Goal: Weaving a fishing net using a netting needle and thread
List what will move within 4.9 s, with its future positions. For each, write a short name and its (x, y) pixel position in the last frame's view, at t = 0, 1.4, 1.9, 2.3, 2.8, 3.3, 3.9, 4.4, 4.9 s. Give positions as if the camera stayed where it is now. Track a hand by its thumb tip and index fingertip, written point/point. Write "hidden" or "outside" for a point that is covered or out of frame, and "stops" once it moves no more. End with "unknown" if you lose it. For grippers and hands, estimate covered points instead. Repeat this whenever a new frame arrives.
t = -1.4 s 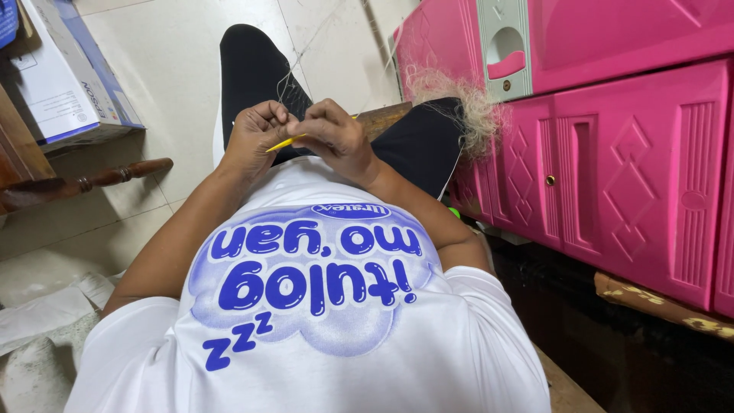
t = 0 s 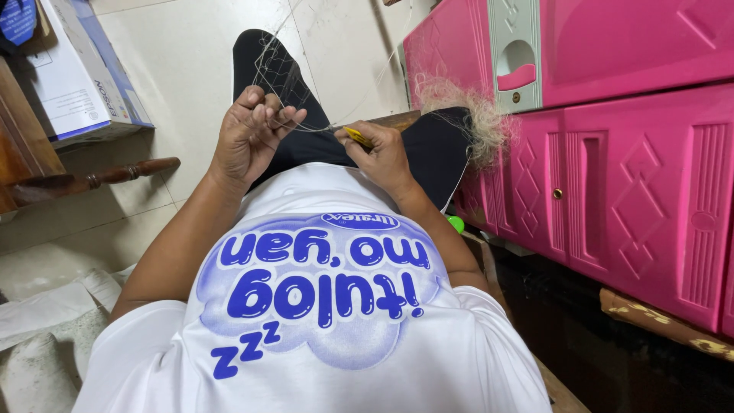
yellow netting needle: (358, 138) (350, 144) (331, 126) (325, 122) (313, 131) (378, 136) (341, 162) (448, 153) (349, 171)
thin nylon fishing net: (275, 76) (295, 85) (292, 84) (292, 83) (295, 83) (294, 83) (299, 87) (286, 74) (299, 86)
left hand: (262, 107)/(252, 102) (307, 134)/(294, 115) (290, 107)/(287, 111) (291, 105)/(289, 109) (301, 113)/(298, 115) (294, 105)/(291, 111) (315, 110)/(314, 114) (282, 98)/(287, 90) (306, 132)/(293, 123)
right hand: (346, 142)/(337, 137) (328, 154)/(314, 142) (337, 128)/(328, 117) (328, 122)/(321, 118) (311, 134)/(309, 131) (357, 136)/(351, 124) (320, 149)/(316, 153) (464, 160)/(472, 144) (353, 178)/(330, 171)

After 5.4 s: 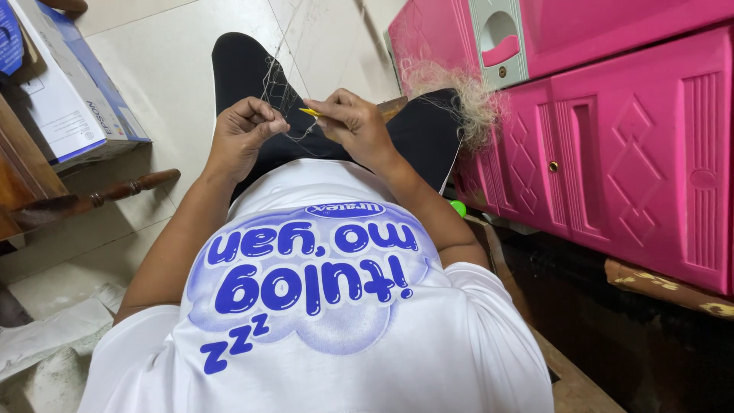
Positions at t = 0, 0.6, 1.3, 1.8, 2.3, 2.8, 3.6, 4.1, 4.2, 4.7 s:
yellow netting needle: (317, 114) (318, 113) (294, 126) (372, 134) (337, 132) (386, 142) (320, 121) (321, 106) (330, 120) (337, 93)
thin nylon fishing net: (280, 87) (285, 94) (279, 88) (281, 90) (286, 92) (267, 64) (261, 55) (277, 61) (276, 59) (255, 45)
left hand: (280, 122)/(269, 119) (287, 130)/(276, 124) (283, 127)/(271, 120) (279, 127)/(269, 118) (287, 125)/(289, 130) (274, 93)/(268, 97) (280, 79)/(258, 85) (295, 89)/(272, 95) (294, 87)/(269, 93) (280, 75)/(255, 87)
right hand: (316, 123)/(305, 103) (302, 123)/(299, 124) (292, 148)/(291, 147) (363, 121)/(348, 121) (317, 124)/(313, 122) (397, 140)/(385, 131) (322, 116)/(312, 107) (321, 96)/(321, 74) (324, 92)/(317, 83) (337, 94)/(335, 84)

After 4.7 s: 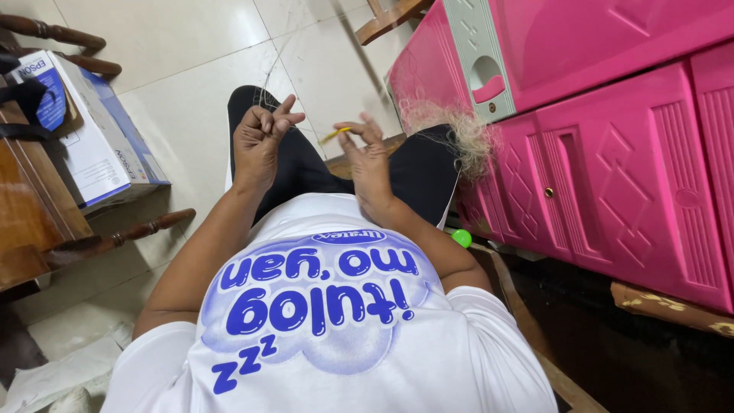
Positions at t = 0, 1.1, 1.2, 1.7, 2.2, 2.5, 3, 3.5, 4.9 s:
yellow netting needle: (337, 133) (309, 140) (309, 142) (302, 163) (389, 173) (344, 156) (306, 199) (311, 156) (341, 194)
thin nylon fishing net: (264, 95) (276, 119) (276, 118) (283, 122) (275, 119) (279, 125) (286, 130) (283, 126) (277, 122)
left hand: (285, 119)/(263, 130) (289, 154)/(271, 164) (290, 154)/(271, 165) (298, 155)/(276, 163) (283, 155)/(263, 162) (284, 157)/(269, 163) (300, 171)/(280, 163) (295, 163)/(275, 159) (292, 148)/(266, 153)
right hand: (337, 133)/(335, 125) (309, 146)/(308, 138) (309, 147)/(308, 139) (303, 163)/(316, 157) (409, 172)/(412, 167) (345, 164)/(337, 154) (304, 202)/(294, 198) (311, 157)/(307, 151) (339, 207)/(339, 202)

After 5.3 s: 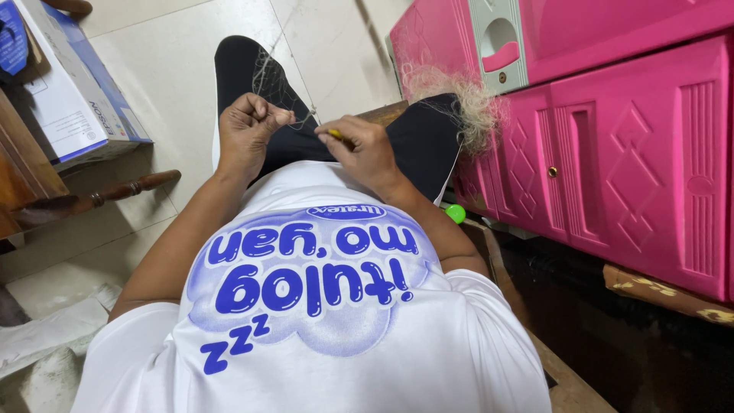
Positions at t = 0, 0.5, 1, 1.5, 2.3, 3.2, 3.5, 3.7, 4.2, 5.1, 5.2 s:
yellow netting needle: (338, 135) (358, 122) (362, 121) (342, 149) (309, 114) (346, 162) (353, 126) (353, 136) (340, 154) (318, 116) (319, 117)
thin nylon fishing net: (270, 78) (269, 77) (268, 71) (288, 81) (280, 78) (283, 83) (281, 82) (278, 83) (275, 81) (284, 84) (284, 86)
left hand: (285, 114)/(258, 117) (278, 114)/(255, 113) (268, 112)/(248, 111) (306, 129)/(297, 124) (287, 110)/(286, 113) (293, 115)/(286, 114) (289, 112)/(284, 113) (287, 109)/(281, 110) (298, 105)/(295, 109) (293, 123)/(284, 85) (293, 123)/(285, 87)
right hand: (323, 138)/(318, 132) (341, 121)/(336, 118) (344, 119)/(338, 118) (322, 150)/(309, 148) (309, 116)/(303, 109) (356, 171)/(357, 164) (350, 132)/(345, 120) (333, 139)/(327, 119) (325, 150)/(319, 152) (323, 117)/(313, 112) (324, 115)/(314, 113)

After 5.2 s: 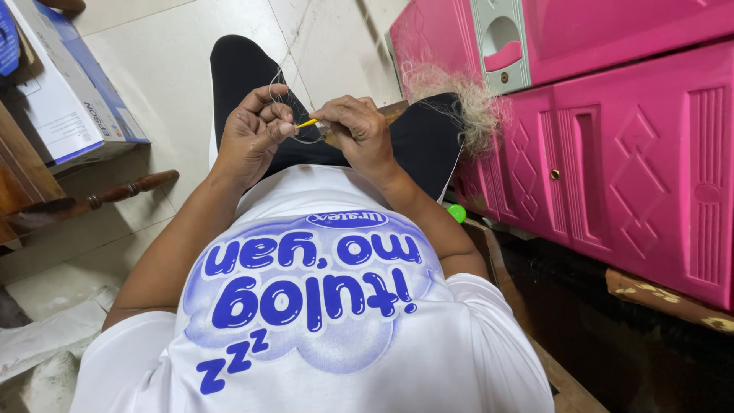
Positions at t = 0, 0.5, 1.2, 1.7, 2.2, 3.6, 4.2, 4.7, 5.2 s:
yellow netting needle: (317, 120) (302, 137) (383, 120) (350, 147) (318, 157) (326, 131) (355, 112) (354, 124) (315, 147)
thin nylon fishing net: (281, 87) (282, 81) (283, 86) (286, 84) (284, 75) (276, 74) (284, 79) (284, 73) (265, 62)
left hand: (290, 126)/(281, 88) (299, 123)/(287, 93) (278, 110)/(286, 126) (300, 115)/(304, 125) (313, 129)/(307, 110) (289, 106)/(289, 109) (310, 130)/(308, 126) (307, 103)/(304, 96) (276, 82)/(279, 87)
right hand: (322, 118)/(312, 117) (303, 135)/(298, 129) (364, 126)/(358, 107) (325, 160)/(321, 158) (312, 174)/(299, 154) (324, 141)/(340, 152) (319, 111)/(317, 115) (355, 96)/(331, 76) (300, 137)/(293, 127)

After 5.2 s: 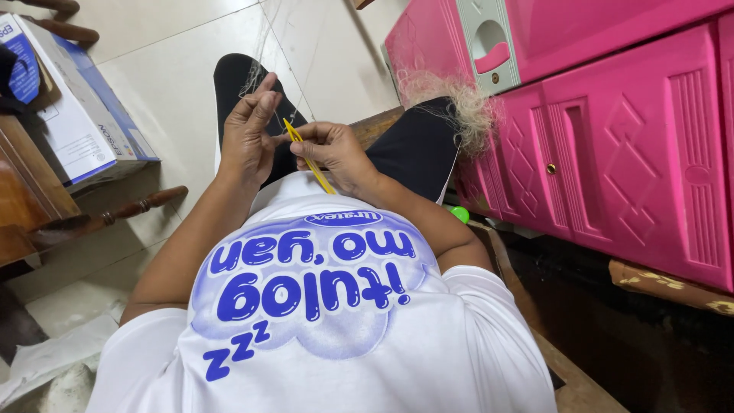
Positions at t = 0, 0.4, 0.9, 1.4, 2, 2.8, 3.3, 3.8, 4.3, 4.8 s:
yellow netting needle: (309, 157) (306, 159) (303, 161) (310, 137) (326, 99) (295, 139) (356, 155) (319, 143) stops
thin nylon fishing net: (258, 80) (263, 86) (265, 88) (272, 89) (272, 90) (281, 97) (269, 98) (265, 100) (258, 93) (263, 94)
left hand: (269, 98)/(272, 103) (279, 105)/(279, 105) (281, 104)/(278, 113) (290, 108)/(290, 113) (283, 117)/(283, 121) (294, 128)/(293, 133) (279, 127)/(277, 131) (257, 128)/(261, 130) (242, 121)/(254, 128) (239, 118)/(256, 128)
right hand: (294, 148)/(287, 139) (292, 151)/(313, 139) (286, 152)/(282, 110) (313, 113)/(310, 107) (330, 106)/(325, 92) (292, 143)/(297, 138) (376, 156)/(376, 147) (300, 149)/(295, 137) (298, 147)/(287, 141) (301, 148)/(292, 145)

